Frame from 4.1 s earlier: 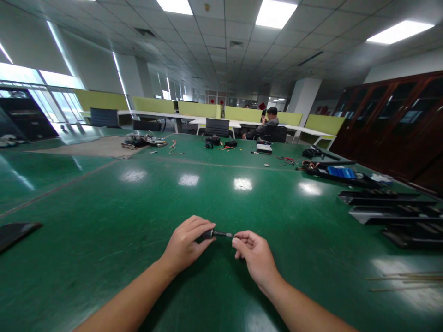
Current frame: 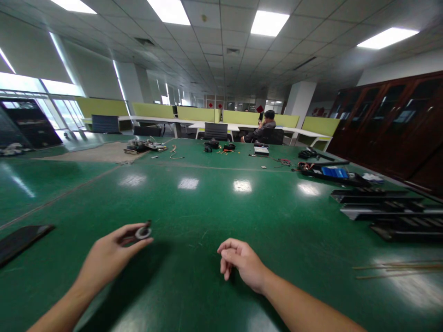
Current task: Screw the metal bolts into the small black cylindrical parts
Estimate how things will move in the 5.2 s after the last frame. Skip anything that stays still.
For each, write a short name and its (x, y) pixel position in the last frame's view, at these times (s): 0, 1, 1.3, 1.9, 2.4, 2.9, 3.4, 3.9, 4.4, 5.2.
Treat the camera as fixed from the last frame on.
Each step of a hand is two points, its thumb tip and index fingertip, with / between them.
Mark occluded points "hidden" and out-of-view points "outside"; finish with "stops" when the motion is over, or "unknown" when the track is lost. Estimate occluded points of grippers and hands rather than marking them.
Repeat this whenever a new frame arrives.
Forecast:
right hand: (223, 250)/(220, 252) (221, 252)/(220, 244) (222, 253)/(222, 246) (223, 251)/(223, 248) (223, 251)/(224, 248) (223, 250)/(224, 248) (223, 248)/(225, 247) (223, 246)/(226, 247) (225, 244)/(228, 245) (228, 241)/(231, 243)

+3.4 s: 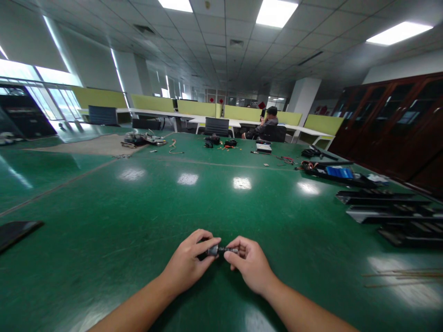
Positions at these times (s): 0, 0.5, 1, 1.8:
right hand: (225, 254)/(228, 252) (226, 252)/(229, 252) (228, 249)/(231, 250) (231, 245)/(234, 248)

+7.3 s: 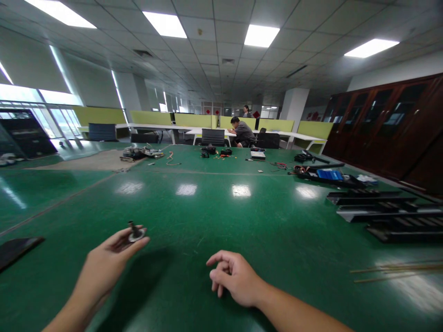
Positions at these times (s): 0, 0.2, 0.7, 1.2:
black cylindrical part with metal bolt: (136, 232) (199, 225) (213, 251) (214, 252)
left hand: (147, 235)/(142, 227) (202, 232)/(202, 221) (210, 257)/(212, 246) (211, 258)/(213, 247)
right hand: (211, 274)/(208, 266) (223, 252)/(222, 241) (223, 262)/(220, 240) (220, 258)/(217, 250)

